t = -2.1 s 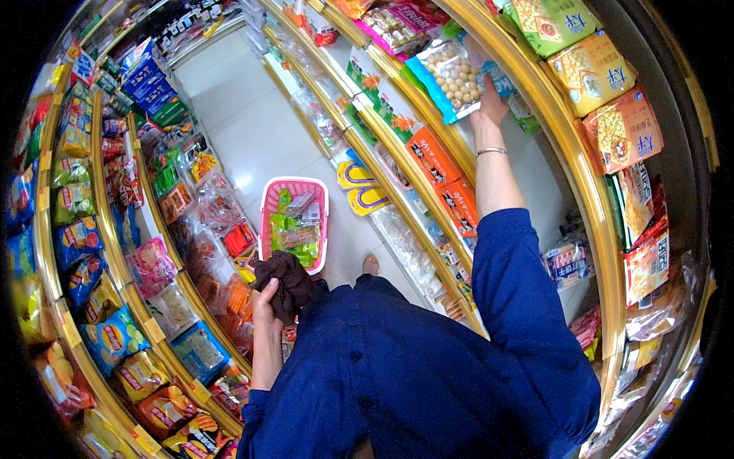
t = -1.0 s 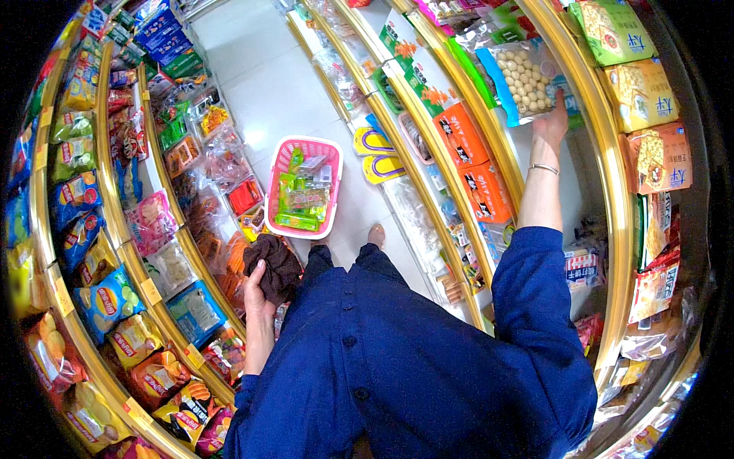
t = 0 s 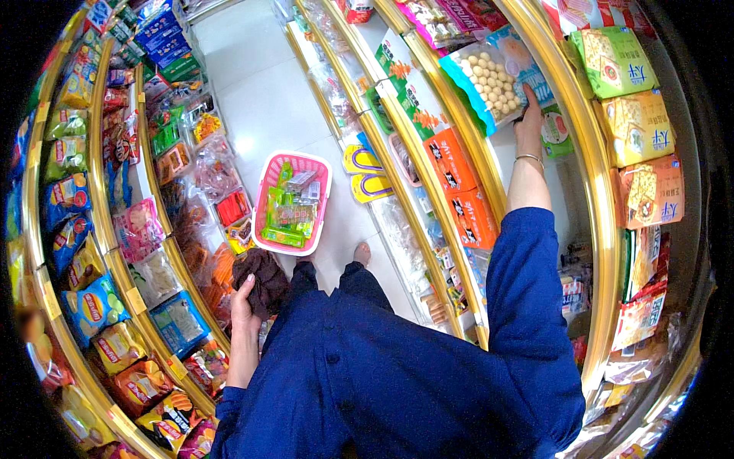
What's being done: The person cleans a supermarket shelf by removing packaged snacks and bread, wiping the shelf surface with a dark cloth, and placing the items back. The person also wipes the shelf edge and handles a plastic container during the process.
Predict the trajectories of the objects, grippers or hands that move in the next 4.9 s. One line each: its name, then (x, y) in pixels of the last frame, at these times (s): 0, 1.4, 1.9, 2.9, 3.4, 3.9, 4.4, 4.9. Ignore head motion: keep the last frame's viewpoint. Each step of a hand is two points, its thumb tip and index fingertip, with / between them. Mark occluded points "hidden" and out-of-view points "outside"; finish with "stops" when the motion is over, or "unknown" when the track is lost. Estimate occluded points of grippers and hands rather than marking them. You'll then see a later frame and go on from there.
bunch of blue and green snack packets: (498, 78) (325, 218) (300, 207) (289, 208) stops
dark brown cloth: (262, 281) (236, 296) (239, 320) (368, 216) (494, 112) (528, 204) (491, 95) (506, 146)
left hand: (254, 276)/(257, 265) (222, 290)/(226, 283) (227, 312)/(229, 310) (340, 237)/(358, 220) (360, 254)/(369, 233) (374, 245)/(377, 234) (341, 248)/(343, 242) unknown
right hand: (524, 84)/(528, 84) (351, 218)/(345, 218) (312, 210)/(318, 202) (354, 232)/(377, 205) (494, 92)/(508, 77) (534, 203)/(530, 181) (484, 77)/(485, 63) (507, 152)/(496, 132)

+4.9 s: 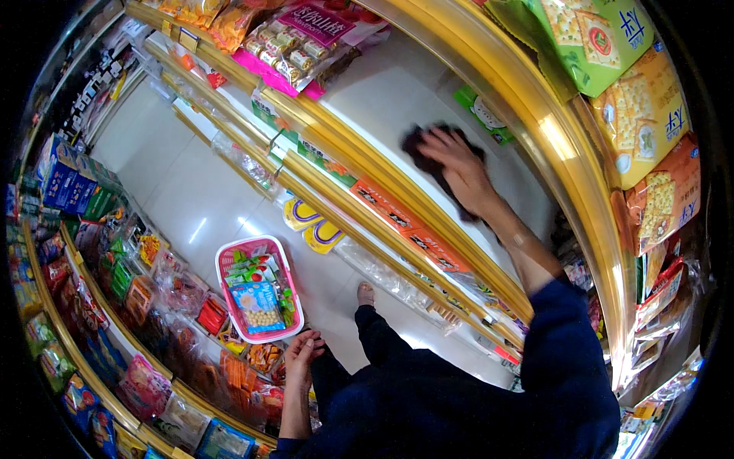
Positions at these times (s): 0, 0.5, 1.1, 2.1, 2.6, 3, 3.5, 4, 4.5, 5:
dark brown cloth: (443, 161) (459, 188) (437, 175) (537, 193) (543, 183) (519, 176) (524, 187) (492, 188) (537, 195) (497, 107)
clear plastic container with green label: (485, 116) (485, 116) (485, 116) (485, 116) (485, 116) (486, 124) (484, 129) (466, 151) (482, 151) (471, 158)
right hand: (447, 167)/(424, 150) (441, 192)/(428, 184) (432, 175)/(409, 170) (543, 172)/(544, 159) (542, 154)/(547, 155) (525, 158)/(529, 148) (525, 145)/(531, 142) (482, 158)/(483, 142) (564, 145)/(564, 128) (483, 70)/(487, 43)

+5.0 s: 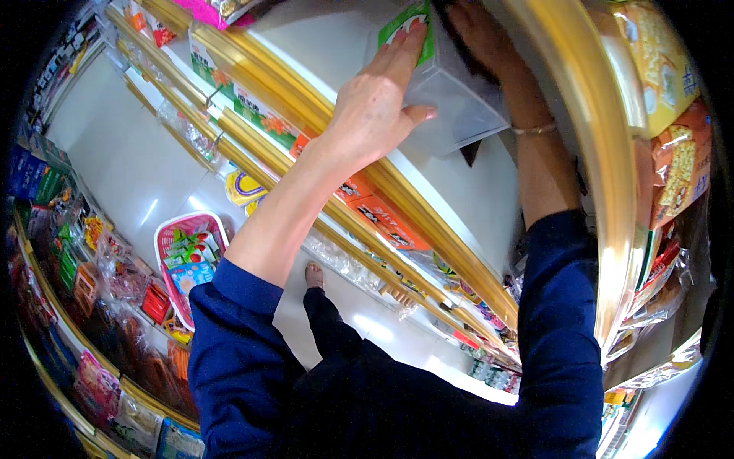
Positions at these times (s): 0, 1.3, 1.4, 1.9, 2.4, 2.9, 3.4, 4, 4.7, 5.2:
dark brown cloth: (464, 57) (434, 73) (407, 55) (497, 147) (435, 85) (439, 81) (380, 61) (368, 53) (474, 115) (485, 134)
clear plastic container with green label: (436, 83) (278, 25) (249, 34) (182, 147) (190, 269) (205, 304) (205, 296) (209, 306) (219, 306) (217, 309)
left hand: (429, 111)/(415, 32) (223, 25)/outside (192, 42)/(167, 5) (96, 243)/(71, 188) (158, 331)/(144, 308) (188, 358)/(170, 336) (189, 358)/(173, 337) (191, 363)/(175, 343) (198, 362)/(185, 340) (196, 369)/(184, 346)
right hand: (451, 16)/outside (441, 44)/(443, 47) (416, 29)/(419, 32) (512, 129)/(513, 123) (438, 64)/(432, 48) (432, 55)/(431, 42) (373, 57)/(354, 32) (357, 47)/(348, 31) (465, 85)/(476, 82) (486, 116)/(483, 99)

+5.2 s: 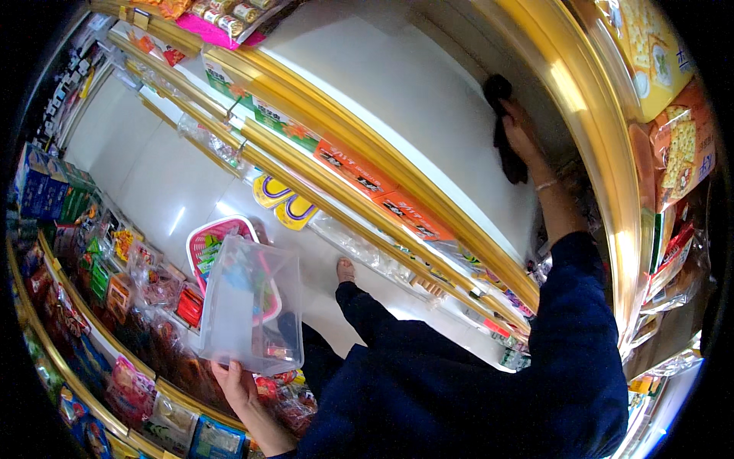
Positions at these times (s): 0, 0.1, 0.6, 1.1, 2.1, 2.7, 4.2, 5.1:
dark brown cloth: (505, 126) (508, 128) (506, 119) (457, 73) (463, 115) (500, 200) (404, 107) (482, 143)
clear plastic container with green label: (252, 305) (248, 309) (262, 304) (276, 303) (255, 325) (266, 318) (276, 318) (248, 316)
left hand: (232, 362)/(220, 342) (230, 364)/(218, 344) (240, 361)/(227, 340) (245, 352)/(233, 331) (218, 371)/(207, 340) (231, 371)/(218, 335) (250, 370)/(235, 339) (226, 370)/(212, 339)
right hand: (504, 109)/(500, 91) (504, 105)/(501, 89) (502, 98)/(497, 84) (458, 59)/(454, 48) (464, 96)/(473, 83) (490, 229)/(505, 181) (409, 110)/(403, 86) (480, 146)/(499, 122)

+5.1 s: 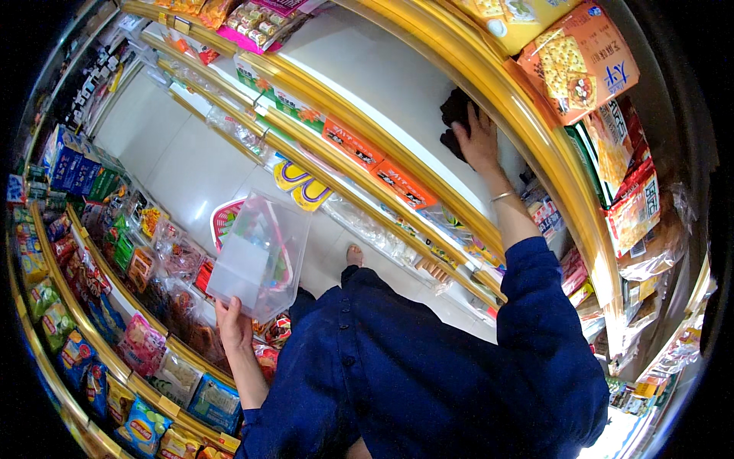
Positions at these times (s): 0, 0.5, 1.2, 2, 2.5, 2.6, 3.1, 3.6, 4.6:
dark brown cloth: (459, 122) (353, 66) (445, 165) (491, 213) (372, 108) (360, 92) (323, 72) (340, 72) (367, 127)
clear plastic container with green label: (259, 256) (266, 258) (272, 236) (279, 233) (300, 249) (304, 238) (282, 183) (259, 165) (266, 203)
left hand: (234, 297)/(227, 277) (245, 300)/(236, 283) (244, 282)/(235, 260) (249, 274)/(241, 252) (284, 287)/(268, 269) (286, 280)/(270, 260) (264, 210)/(247, 189) (240, 184)/(231, 163) (239, 226)/(230, 209)
right hand: (456, 123)/(474, 104) (355, 74)/(357, 52) (460, 175)/(438, 166) (494, 208)/(486, 205) (368, 109)/(357, 109) (359, 96)/(345, 96) (342, 75)/(314, 69) (348, 70)/(336, 54) (364, 155)/(360, 139)

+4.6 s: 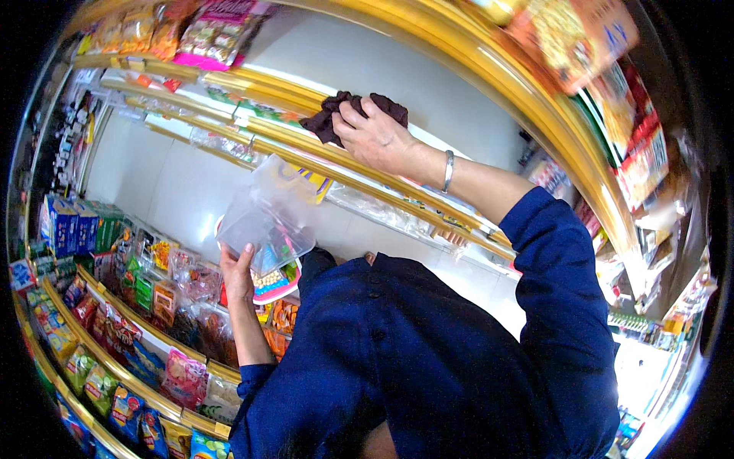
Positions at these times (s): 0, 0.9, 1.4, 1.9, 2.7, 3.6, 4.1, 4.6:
dark brown cloth: (353, 117) (510, 227) (506, 147) (494, 166) (499, 155) (487, 138) (298, 60) (392, 40)
clear plastic container with green label: (270, 216) (305, 215) (314, 162) (275, 149) (257, 204) (221, 218) (215, 239) (228, 224)
left hand: (250, 246)/(236, 230) (276, 259)/(258, 236) (269, 213)/(252, 181) (225, 189)/(217, 165) (219, 259)/(198, 238) (204, 277)/(188, 258) (202, 290)/(191, 277) (216, 284)/(199, 268)
right hand: (357, 146)/(349, 131) (507, 239)/(506, 222) (516, 144)/(518, 126) (496, 151)/(500, 146) (499, 141)/(500, 137) (491, 124)/(494, 106) (293, 39)/(299, 37) (408, 21)/(380, 25)

